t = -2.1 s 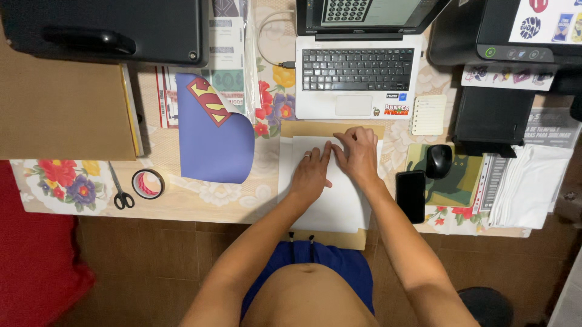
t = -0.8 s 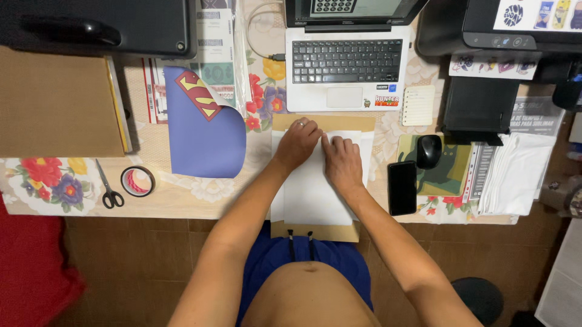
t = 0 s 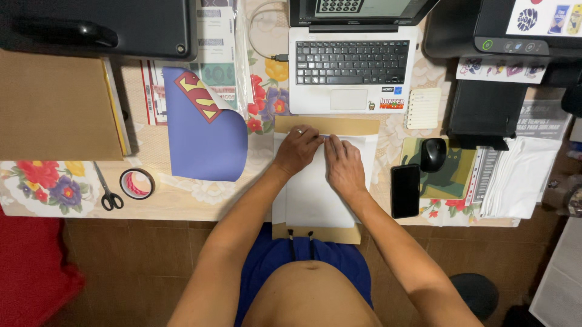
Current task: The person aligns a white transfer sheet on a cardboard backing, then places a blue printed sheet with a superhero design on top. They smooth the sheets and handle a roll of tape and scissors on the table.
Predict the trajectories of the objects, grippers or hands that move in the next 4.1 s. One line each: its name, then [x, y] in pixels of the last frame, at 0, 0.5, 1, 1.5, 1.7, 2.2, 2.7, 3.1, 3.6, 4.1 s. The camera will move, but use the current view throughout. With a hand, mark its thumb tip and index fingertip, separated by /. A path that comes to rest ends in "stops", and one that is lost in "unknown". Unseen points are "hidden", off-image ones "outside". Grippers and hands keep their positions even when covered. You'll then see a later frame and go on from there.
left hand: [322, 139]/[321, 140] [322, 137]/[318, 132] stops
right hand: [331, 157]/[326, 138] [333, 153]/[328, 137] [329, 143]/[328, 139] [328, 143]/[328, 139] [328, 142]/[327, 139] [328, 140]/[325, 138] [333, 141]/[330, 139] [332, 143]/[327, 140] [335, 140]/[332, 140] [348, 139]/[346, 139]

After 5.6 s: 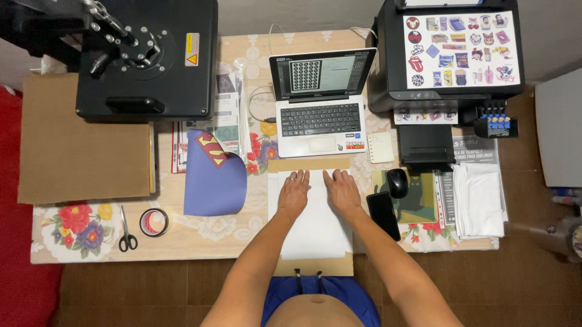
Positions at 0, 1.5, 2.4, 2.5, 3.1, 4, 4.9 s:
left hand: [308, 185]/[308, 172] [318, 199]/[307, 173] [320, 210]/[309, 181] [323, 222]/[311, 185] [322, 235]/[311, 186] [320, 213]/[309, 186] [251, 258]/[247, 255]
right hand: [332, 186]/[325, 174] [311, 272]/[307, 253] [308, 285]/[308, 260] [311, 284]/[310, 260] [317, 277]/[320, 254] [314, 263]/[322, 248] [336, 290]/[344, 295]

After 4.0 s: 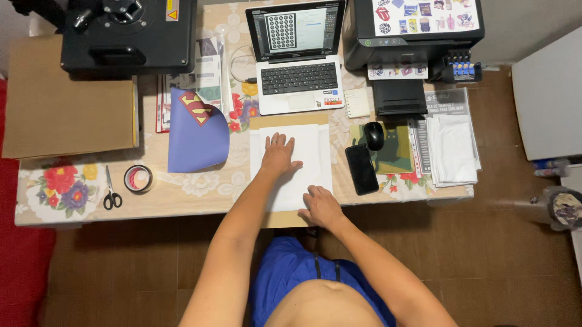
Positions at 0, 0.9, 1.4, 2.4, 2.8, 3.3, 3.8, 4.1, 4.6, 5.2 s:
cream masking tape roll: [138, 179] [138, 179] [138, 179] [138, 179] [138, 179] [138, 179] [148, 163] [147, 152] [126, 156] [134, 163]
thin dark tape roll: [137, 178] [137, 178] [137, 178] [137, 178] [137, 178] [137, 178] [140, 164] [136, 155] [111, 159] [128, 167]
left hand: [303, 163]/[293, 140] [237, 209]/[233, 208] [189, 172]/[176, 182] [198, 169]/[187, 167] [188, 197]/[186, 196] [152, 194]/[142, 183] [157, 178]/[151, 176] [158, 169]/[154, 168] [148, 174]/[146, 176] [153, 179]/[151, 179]
right hand: [299, 212]/[307, 200] [319, 234]/[327, 238] [258, 206]/[261, 206] unknown

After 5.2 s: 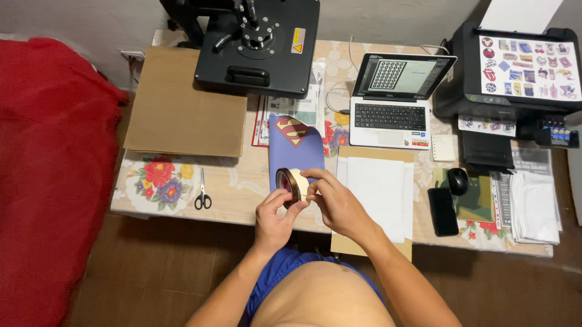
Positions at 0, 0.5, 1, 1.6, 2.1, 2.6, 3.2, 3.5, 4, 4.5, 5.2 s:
cream masking tape roll: [298, 185] [305, 186] [300, 194] [299, 184] [310, 189] [307, 190] [297, 201] [303, 205] [316, 203] [326, 209] [243, 189]
thin dark tape roll: [287, 187] [243, 188] stops
left hand: [305, 201]/[299, 200] [258, 194]/[253, 194] [280, 213]/[283, 192] [318, 204]/[303, 206] [326, 206]/[305, 211] [316, 206]/[305, 210] [306, 212]/[296, 224] [316, 216]/[295, 231] [324, 219]/[311, 231] [343, 229]/[328, 235] [264, 191]/[253, 195]
right hand: [311, 193]/[313, 196] [325, 185]/[326, 190] [318, 191]/[317, 196] [321, 180]/[330, 171] [333, 182]/[329, 180] [316, 198]/[315, 199] [304, 206]/[303, 182] [313, 210]/[307, 188] [325, 213]/[315, 185] [341, 206]/[327, 193] [333, 208]/[332, 208]

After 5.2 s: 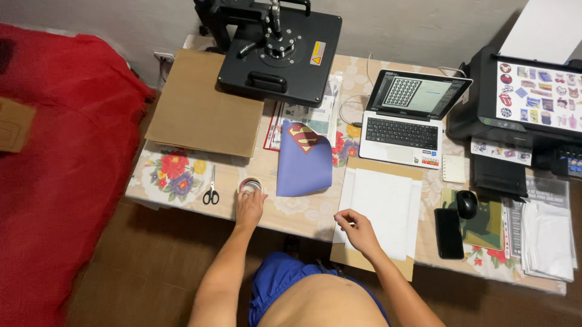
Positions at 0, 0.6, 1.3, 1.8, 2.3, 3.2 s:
blue Superman print sheet: [305, 160] [305, 160] [305, 160] [305, 160] [305, 160] [312, 186]
black-handled scissors: [212, 188] [212, 188] [208, 186] [214, 183] [331, 204] [369, 182]
left hand: [269, 193]/[259, 196] [262, 195]/[257, 195] [224, 192]/[206, 190] [222, 188]/[217, 188] [328, 222]/[327, 209] [294, 208]/[289, 202]
right hand: [335, 216]/[334, 216] [331, 224]/[330, 225] [317, 221]/[318, 230] [321, 210]/[320, 210] [331, 202]/[324, 200] [348, 183]/[361, 190]

